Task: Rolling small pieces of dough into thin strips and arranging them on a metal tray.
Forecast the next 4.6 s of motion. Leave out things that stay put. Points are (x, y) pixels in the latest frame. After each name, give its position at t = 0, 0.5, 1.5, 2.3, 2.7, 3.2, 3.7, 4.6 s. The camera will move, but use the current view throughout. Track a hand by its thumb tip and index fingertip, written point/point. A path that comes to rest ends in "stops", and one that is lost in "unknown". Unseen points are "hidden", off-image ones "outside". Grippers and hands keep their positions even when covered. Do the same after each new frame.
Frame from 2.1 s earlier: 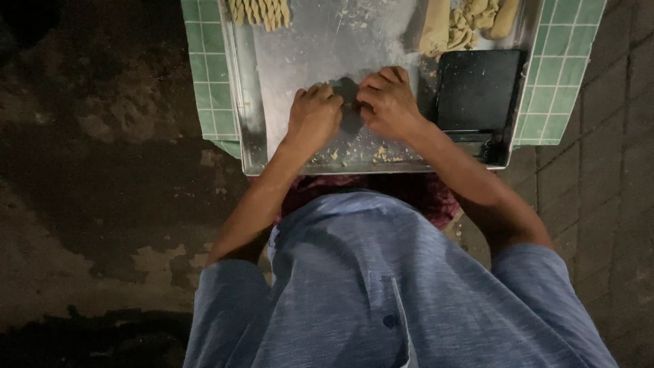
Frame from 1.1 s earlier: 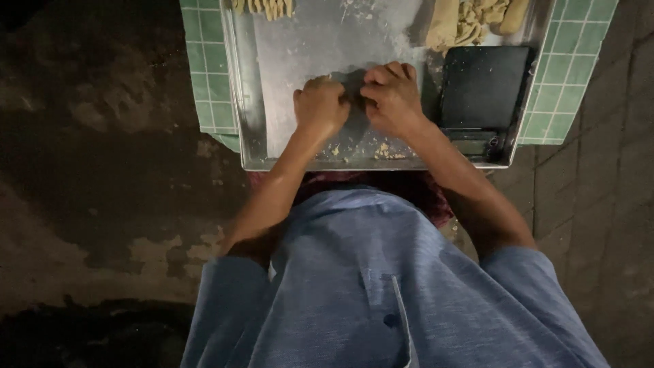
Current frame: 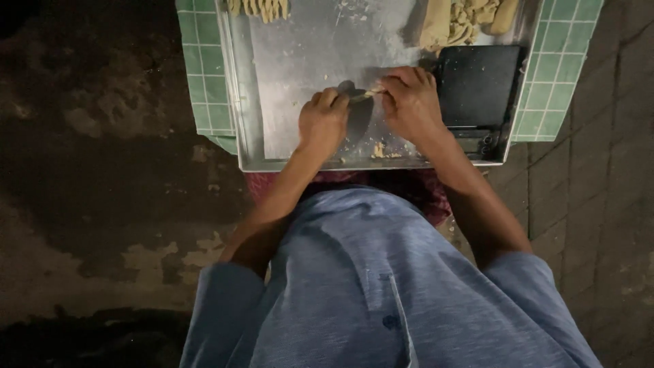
twisted dough strip: (365, 95) (367, 92) outside outside stops
long tapered dough slab: (435, 25) (435, 25) (435, 25) (435, 25) (435, 25) (435, 25) (426, 30) (405, 41)
left hand: (344, 111)/(346, 97) (342, 103)/(341, 100) (288, 10)/(282, 7) (294, 28)/(289, 5) (303, 40)/(292, 25) (301, 43)/(294, 34) (297, 41)/(294, 33) (367, 140)/(375, 136)
right hand: (386, 96)/(379, 83) (389, 89)/(383, 83) outside outside (337, 82)/(335, 81) (418, 44)/(424, 33) (422, 37)/(425, 17) (425, 48)/(426, 42)

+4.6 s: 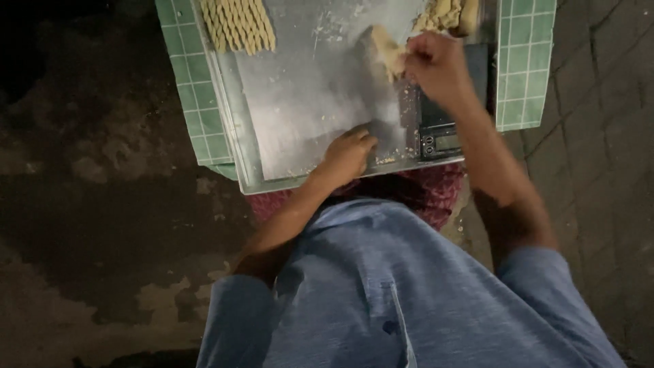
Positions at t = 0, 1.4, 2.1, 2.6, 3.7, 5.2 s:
long tapered dough slab: (388, 53) (415, 20) (393, 14) (399, 20) stops
small dough lump: hidden (414, 96) (365, 85) (359, 86) (384, 94) (443, 78)
left hand: (365, 151)/(372, 146) (401, 83)/(399, 76) (364, 81)/(361, 79) (354, 83)/(356, 83) (382, 95)/(384, 98) (349, 108)/(352, 102)
right hand: (409, 57)/(408, 51) (420, 95)/(421, 88) (391, 41)/(393, 41) (400, 52)/(396, 45) (390, 102)/(388, 89) (435, 85)/(445, 78)

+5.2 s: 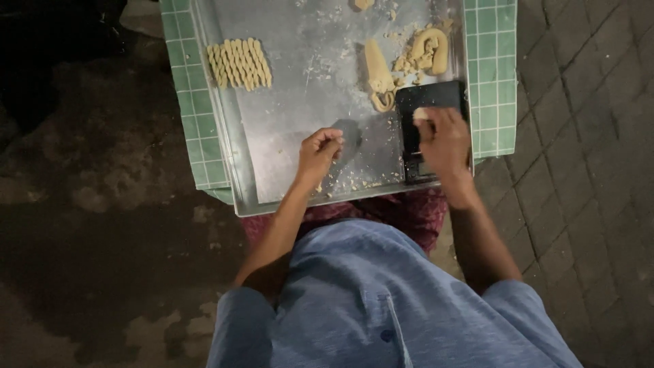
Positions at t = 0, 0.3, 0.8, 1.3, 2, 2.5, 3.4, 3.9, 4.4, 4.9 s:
small dough lump: (420, 114) (339, 128) (338, 136) (337, 139) (335, 133) (331, 133) (339, 128) (339, 131) (337, 125) (338, 124)
left hand: (339, 141)/(342, 136) (341, 133)/(342, 127) (340, 138)/(345, 133) (338, 139)/(341, 138) (339, 132)/(337, 132) (335, 133)/(335, 128) (331, 128)/(331, 118) (335, 129)/(331, 119) (339, 125)/(336, 117) (340, 124)/(336, 122)
right hand: (414, 121)/(421, 115) (342, 136)/(340, 130) (340, 146)/(337, 131) (339, 149)/(338, 137) (338, 139)/(334, 132) (335, 135)/(332, 126) (335, 130)/(335, 122) (335, 135)/(330, 116) (336, 132)/(335, 120) (341, 125)/(339, 116)

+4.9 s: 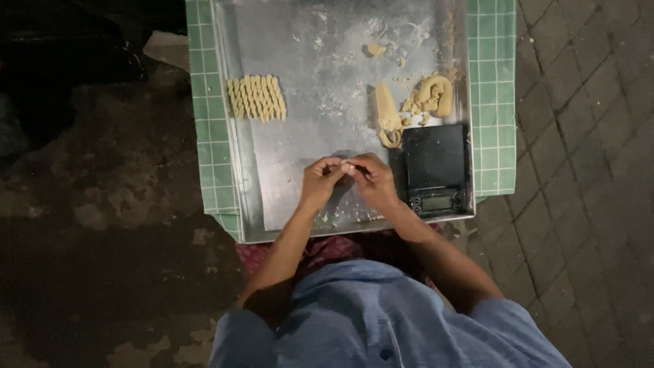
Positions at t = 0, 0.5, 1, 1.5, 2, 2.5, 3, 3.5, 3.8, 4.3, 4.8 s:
small dough lump: (346, 167) (348, 165) (345, 170) (347, 174) (349, 172) (351, 168) (347, 169) (345, 173) (347, 171) (341, 170) (404, 167)
left hand: (349, 167)/(344, 165) (351, 168)/(349, 163) (348, 168)/(348, 169) (353, 181)/(350, 173) (347, 172)/(347, 169) (351, 171)/(352, 164) (346, 169)/(347, 168) (344, 171)/(348, 168) (343, 174)/(343, 162) (344, 170)/(348, 167) (356, 180)/(353, 163)
right hand: (350, 169)/(349, 160) (349, 171)/(350, 161) (349, 170)/(349, 168) (352, 176)/(349, 173) (352, 171)/(351, 170) (354, 166)/(354, 164) (346, 173)/(347, 167) (345, 176)/(346, 167) (350, 169)/(350, 167) (344, 170)/(341, 166) (406, 172)/(404, 165)

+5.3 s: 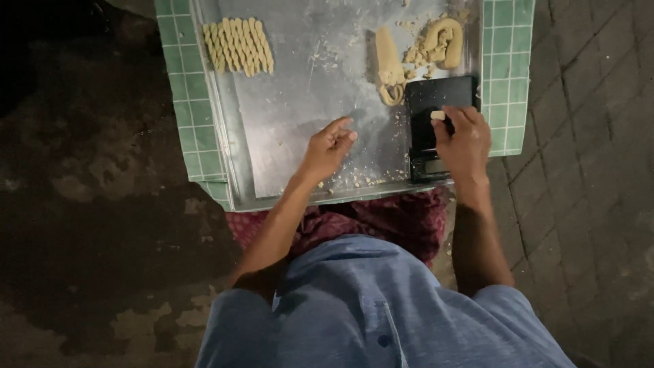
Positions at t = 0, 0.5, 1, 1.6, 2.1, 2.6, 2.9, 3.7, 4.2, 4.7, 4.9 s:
small dough lump: (437, 116) (344, 126) (345, 124) (342, 128) (339, 130) (341, 126) (341, 132) (338, 128) (340, 126) (342, 128) (339, 131)
left hand: (352, 136)/(351, 122) (343, 129)/(349, 127) (341, 126)/(350, 128) (339, 129)/(346, 127) (339, 127)/(341, 131) (339, 129)/(342, 126) (339, 129)/(342, 127) (338, 129)/(338, 121) (337, 123)/(338, 127) (338, 127)/(341, 124) (336, 124)/(336, 129)
right hand: (434, 120)/(443, 109) (347, 132)/(344, 126) (343, 129)/(345, 121) (341, 129)/(341, 121) (344, 130)/(339, 126) (344, 130)/(340, 124) (339, 137)/(340, 121) (343, 131)/(340, 122) (344, 129)/(340, 122) (344, 129)/(341, 120) (343, 134)/(339, 124)

